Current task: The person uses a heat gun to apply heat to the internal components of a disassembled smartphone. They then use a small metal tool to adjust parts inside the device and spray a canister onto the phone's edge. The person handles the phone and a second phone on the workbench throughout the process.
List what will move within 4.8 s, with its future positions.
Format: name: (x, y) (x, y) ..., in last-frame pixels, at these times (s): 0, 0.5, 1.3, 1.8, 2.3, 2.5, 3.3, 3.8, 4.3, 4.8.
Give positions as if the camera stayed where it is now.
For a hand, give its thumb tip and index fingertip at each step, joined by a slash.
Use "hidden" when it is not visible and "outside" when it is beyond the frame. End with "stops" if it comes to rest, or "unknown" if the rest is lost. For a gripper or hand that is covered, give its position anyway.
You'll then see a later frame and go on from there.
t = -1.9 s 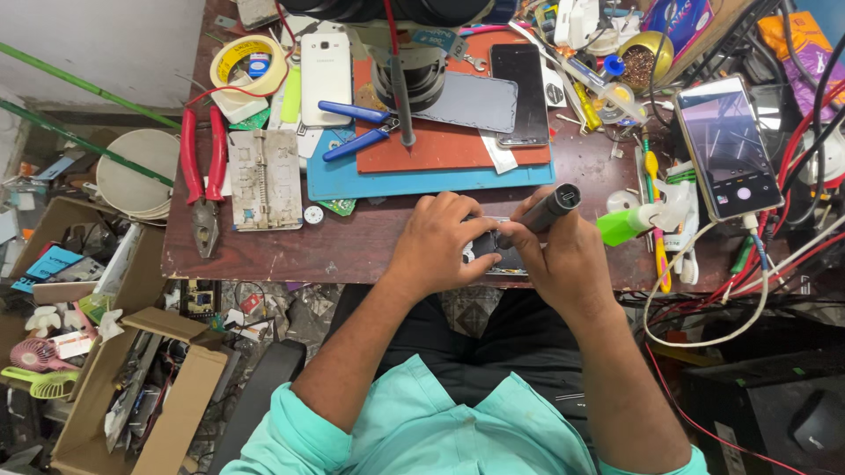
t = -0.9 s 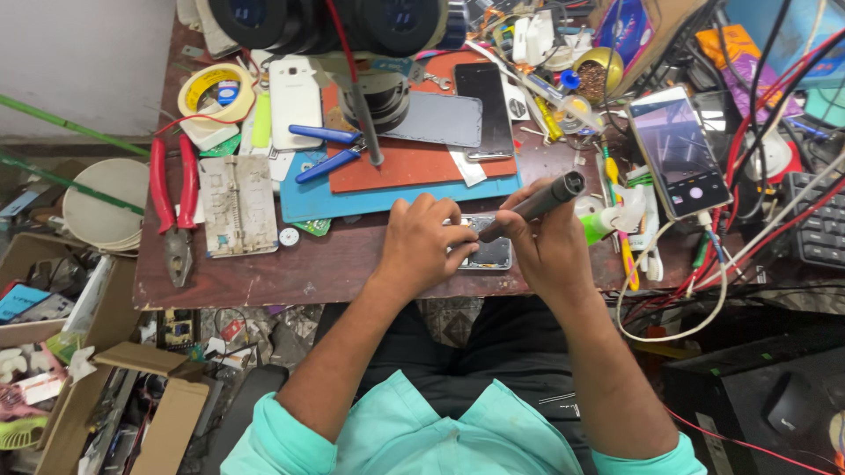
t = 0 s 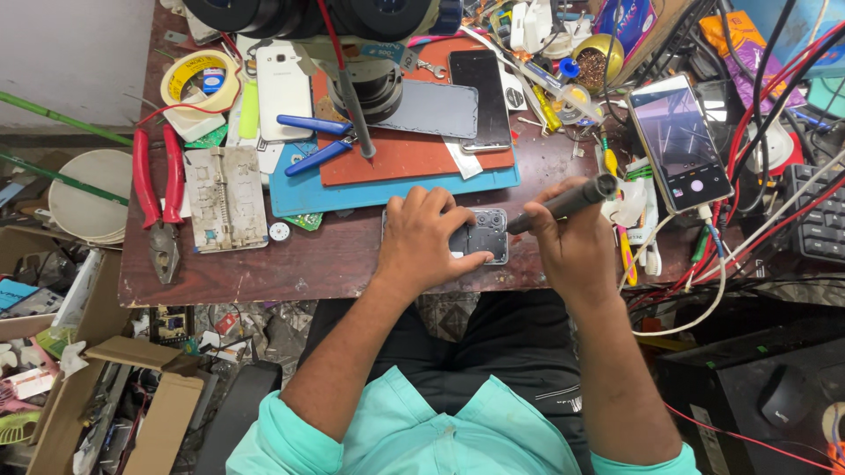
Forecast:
grey pen-shaped electric screwdriver: (562, 206) (554, 198) (560, 212) (559, 213) (544, 204) (545, 206) (541, 210) (539, 209) (545, 216) (538, 224)
left hand: (487, 264)/(469, 229) (487, 261)/(470, 226) (474, 239)/(467, 233) (472, 239)/(467, 235) (473, 238)/(466, 235) (472, 239)/(467, 236) (476, 247)/(468, 238) (475, 245)/(470, 236) (474, 241)/(467, 234) (457, 219)/(452, 218)
right hand: (528, 207)/(560, 190) (521, 200)/(548, 188) (532, 209)/(559, 193) (526, 213)/(557, 199) (508, 208)/(541, 193) (510, 208)/(541, 192) (505, 212)/(528, 204) (503, 212)/(529, 203) (513, 217)/(539, 201) (509, 223)/(535, 208)

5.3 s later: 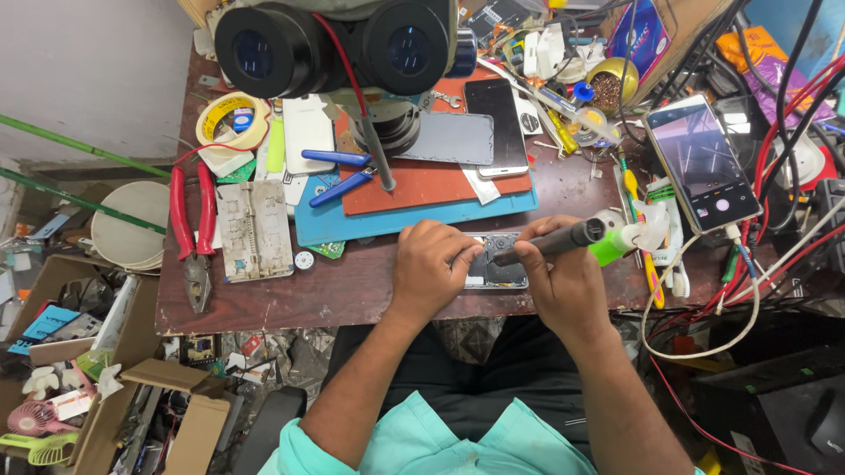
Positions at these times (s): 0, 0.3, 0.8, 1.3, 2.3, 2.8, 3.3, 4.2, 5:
grey pen-shaped electric screwdriver: (551, 244) (541, 237) (538, 237) (554, 239) (562, 240) (585, 251) (580, 244) (569, 234) (577, 238)
left hand: (481, 249)/(473, 247) (483, 253)/(476, 249) (486, 266)/(481, 260) (488, 268)/(480, 264) (491, 270)/(483, 264) (488, 270)/(479, 270) (487, 272)/(478, 270) (486, 270)/(478, 268) (498, 275)/(484, 267)
right hand: (518, 245)/(544, 227) (507, 239)/(526, 230) (503, 244)/(527, 228) (520, 242)/(547, 223) (530, 242)/(558, 226) (552, 248)/(583, 235) (545, 244)/(572, 230) (536, 238)/(560, 226) (545, 239)/(571, 223)

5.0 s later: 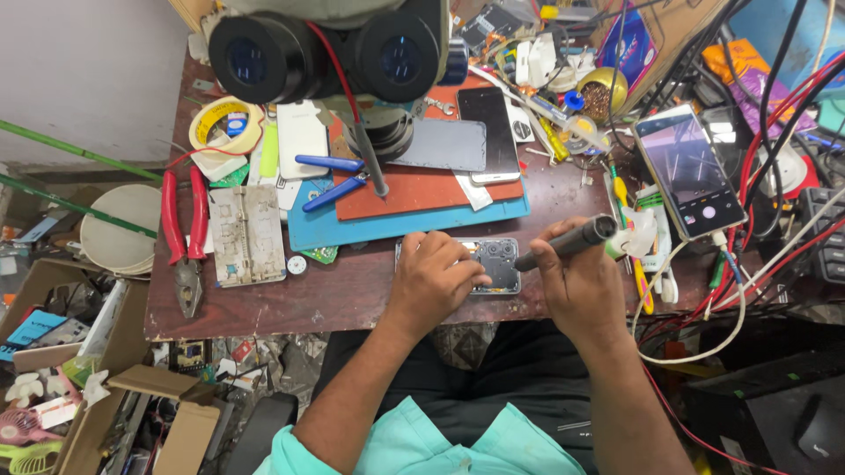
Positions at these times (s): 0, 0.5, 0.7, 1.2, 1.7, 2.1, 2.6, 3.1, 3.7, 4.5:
grey pen-shaped electric screwdriver: (568, 244) (566, 255) (594, 266) (539, 269) (565, 266) (561, 273) (576, 264) (564, 267) stops
left hand: (491, 281)/(476, 273) (488, 274)/(479, 271) (463, 256)/(469, 258) (434, 231)/(431, 239) (465, 254)/(454, 256) (453, 244)/(446, 249) (463, 233)/(446, 254) (465, 245)/(449, 257) (442, 175)/(430, 181) (424, 179)/(431, 162)
right hand: (537, 245)/(563, 230) (545, 253)/(562, 237) (578, 265)/(595, 245) (518, 268)/(537, 255) (559, 269)/(573, 249) (554, 273)/(568, 256) (559, 273)/(588, 255) (544, 277)/(575, 261) (546, 274)/(575, 258) (552, 270)/(577, 252)

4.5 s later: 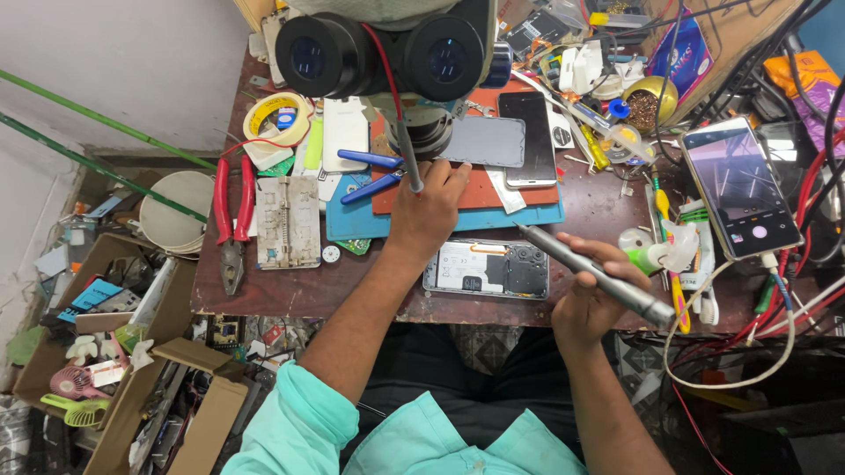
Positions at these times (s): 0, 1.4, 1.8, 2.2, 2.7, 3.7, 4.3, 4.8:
grey pen-shaped electric screwdriver: (597, 274) (585, 258) (587, 257) (583, 256) (568, 246) (609, 295) (599, 296) (561, 270)
left hand: (458, 181)/(467, 164) (515, 285)/(512, 262) (516, 285)/(510, 260) (517, 285)/(510, 262) (518, 286)/(510, 263) (491, 247)/(490, 243) (493, 252)/(493, 249) (500, 299)/(494, 296)
right hand: (583, 281)/(611, 264) (560, 256)/(581, 242) (560, 255)/(581, 243) (551, 253)/(573, 241) (536, 247)/(554, 233) (587, 295)/(609, 279) (574, 294)/(596, 278) (529, 277)/(549, 260)

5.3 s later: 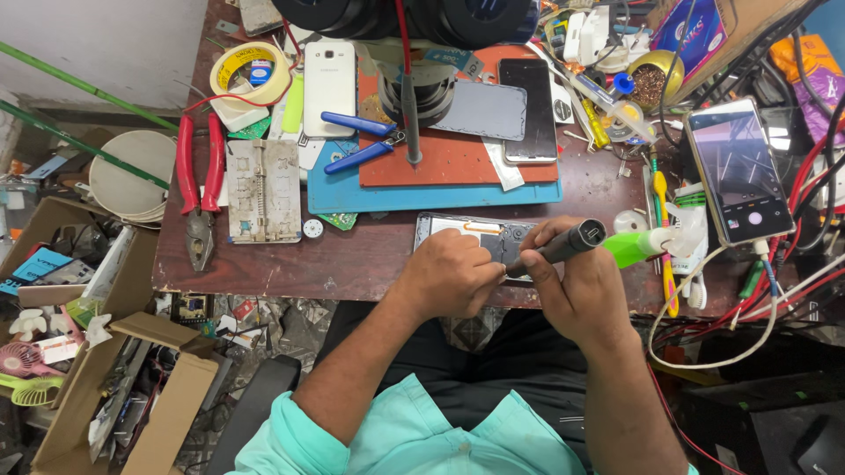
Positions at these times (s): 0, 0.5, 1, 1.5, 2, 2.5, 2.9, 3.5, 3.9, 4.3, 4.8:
grey pen-shaped electric screwdriver: (558, 249) (561, 258) (588, 264) (578, 262) (564, 261) (571, 265) (607, 265) (603, 265) (600, 264) (598, 267) (595, 270)
right hand: (525, 253)/(544, 239) (527, 257)/(549, 243) (564, 261)/(580, 248) (550, 258)/(572, 246) (529, 261)/(551, 246) (538, 264)/(565, 247) (577, 261)/(600, 246) (573, 263)/(596, 249) (568, 260)/(592, 251) (565, 263)/(589, 253) (560, 264)/(586, 255)

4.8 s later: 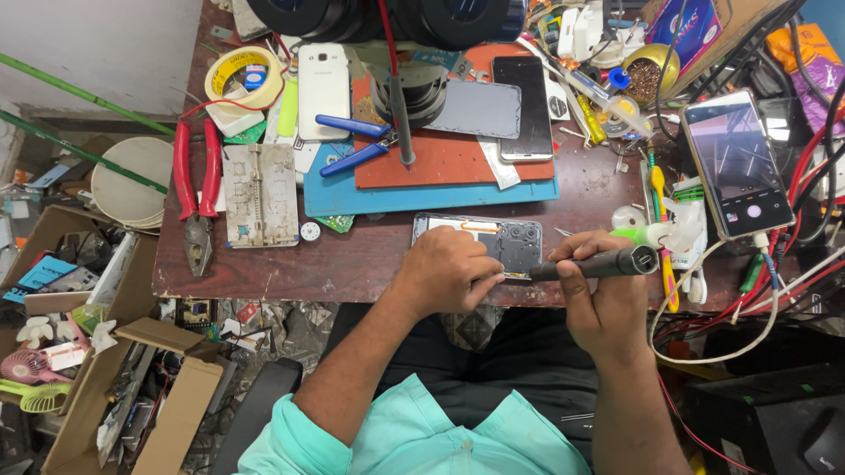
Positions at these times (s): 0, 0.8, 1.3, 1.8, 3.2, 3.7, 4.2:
grey pen-shaped electric screwdriver: (594, 267) (603, 269) (627, 268) (602, 262) (556, 274) (566, 255) (557, 253)
left hand: (499, 279)/(492, 276) (503, 275)/(506, 264) (498, 252)/(489, 251) (468, 163)/(457, 169) (483, 254)/(488, 242) (494, 283)/(495, 257) (495, 282)/(494, 264)
right hand: (558, 261)/(585, 252) (572, 265)/(594, 251) (622, 263)/(634, 251) (582, 257)/(598, 244) (521, 272)/(541, 264) (534, 255)/(552, 241) (528, 254)/(547, 241)

